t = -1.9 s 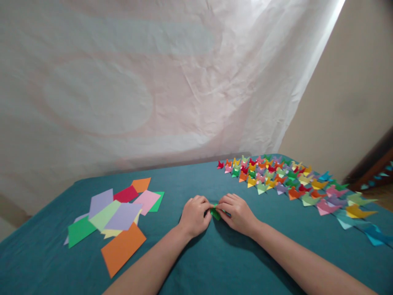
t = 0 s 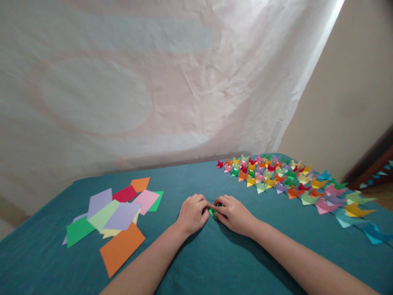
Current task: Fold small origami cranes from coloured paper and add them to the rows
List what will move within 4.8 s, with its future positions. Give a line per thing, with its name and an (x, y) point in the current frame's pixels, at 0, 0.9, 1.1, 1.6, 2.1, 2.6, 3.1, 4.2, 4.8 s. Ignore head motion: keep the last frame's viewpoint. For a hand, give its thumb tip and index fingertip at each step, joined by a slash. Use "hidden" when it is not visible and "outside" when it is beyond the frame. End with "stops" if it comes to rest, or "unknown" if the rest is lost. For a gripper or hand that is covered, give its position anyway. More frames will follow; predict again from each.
left hand: (207, 210)/(211, 209) (210, 211)/(213, 210) (212, 211)/(212, 211) (211, 213)/(216, 213) (212, 216)/(214, 214) (212, 221)/(216, 219) (199, 220)/(215, 215) (203, 212)/(216, 200) (207, 213)/(215, 210)
right hand: (216, 214)/(212, 211) (225, 212)/(212, 211) (223, 212)/(214, 214) (224, 212)/(213, 213) (224, 211)/(214, 213) (223, 212)/(214, 213) (224, 214)/(213, 213) (228, 226)/(213, 216) (238, 223)/(215, 223)

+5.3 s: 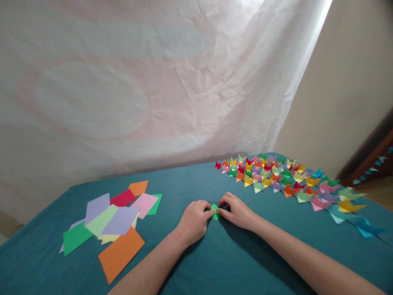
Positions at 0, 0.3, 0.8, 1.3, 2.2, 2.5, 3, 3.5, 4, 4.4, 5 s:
green folded origami paper: (214, 211) (215, 211) (213, 208) (212, 202) (214, 205) (214, 205) (215, 206) (213, 208) stops
left hand: (209, 217)/(217, 214) (210, 213)/(214, 208) (209, 207)/(209, 208) (210, 207)/(210, 202) (212, 211)/(214, 205) (211, 208)/(213, 208) (211, 209)/(215, 210) (215, 218)/(215, 203) stops
right hand: (221, 209)/(220, 208) (216, 217)/(220, 209) (216, 210)/(218, 211) (219, 206)/(219, 207) (220, 206)/(217, 207) (220, 207)/(217, 204) (219, 207)/(213, 204) (221, 208)/(215, 206) (226, 206)/(220, 206) (225, 212)/(217, 214) (225, 212)/(217, 213)

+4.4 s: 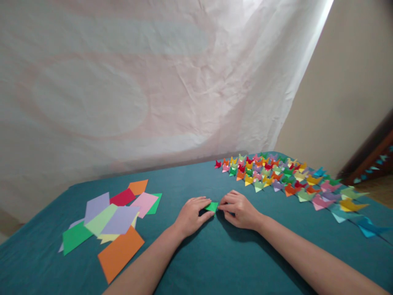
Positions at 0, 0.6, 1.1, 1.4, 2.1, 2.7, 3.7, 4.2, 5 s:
left hand: (213, 214)/(214, 202) (213, 215)/(214, 203) (212, 216)/(214, 203) (211, 216)/(214, 202) (209, 213)/(214, 203) (209, 212)/(214, 202) (211, 210)/(212, 202) (211, 211)/(212, 203) (211, 208)/(209, 195)
right hand: (225, 211)/(218, 213) (225, 211)/(217, 212) (225, 212)/(217, 213) (225, 213)/(217, 213) (224, 214)/(215, 214) (224, 216)/(216, 218) (218, 207)/(214, 207) (214, 205)/(212, 207) (213, 206)/(212, 205)

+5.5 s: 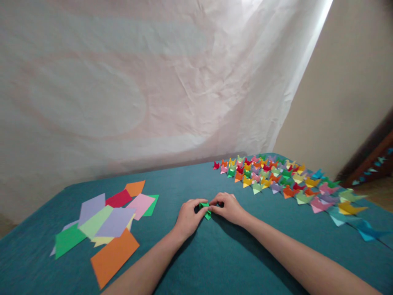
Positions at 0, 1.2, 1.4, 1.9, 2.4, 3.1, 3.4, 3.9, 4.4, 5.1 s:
left hand: (207, 208)/(209, 203) (209, 207)/(214, 203) (209, 206)/(214, 203) (212, 213)/(213, 202) (209, 214)/(214, 205) stops
right hand: (209, 208)/(210, 207) (211, 207)/(209, 208) (211, 208)/(209, 208) (212, 207)/(209, 208) (212, 207)/(210, 209) (213, 209)/(214, 211) (213, 208)/(215, 211) (214, 208)/(215, 211) (218, 209)/(212, 209) (219, 212)/(212, 211)

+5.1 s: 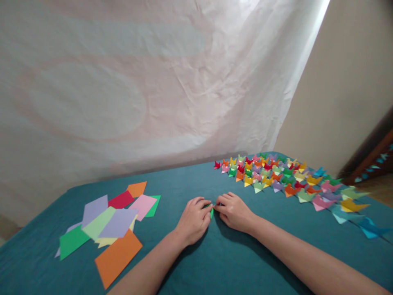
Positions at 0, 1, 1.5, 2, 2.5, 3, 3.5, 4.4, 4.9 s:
left hand: (209, 213)/(216, 207) (208, 213)/(216, 207) (207, 214)/(215, 208) (207, 213)/(215, 211) (206, 216)/(215, 206) (205, 216)/(213, 204) (205, 217)/(210, 207) (205, 214)/(208, 205) (201, 213)/(208, 205)
right hand: (221, 212)/(214, 211) (219, 210)/(213, 214) (218, 211)/(212, 217) (216, 219)/(212, 225) (223, 205)/(213, 210) (220, 211)/(211, 211) (216, 212)/(210, 209) (211, 207)/(209, 207) (212, 205)/(209, 207)

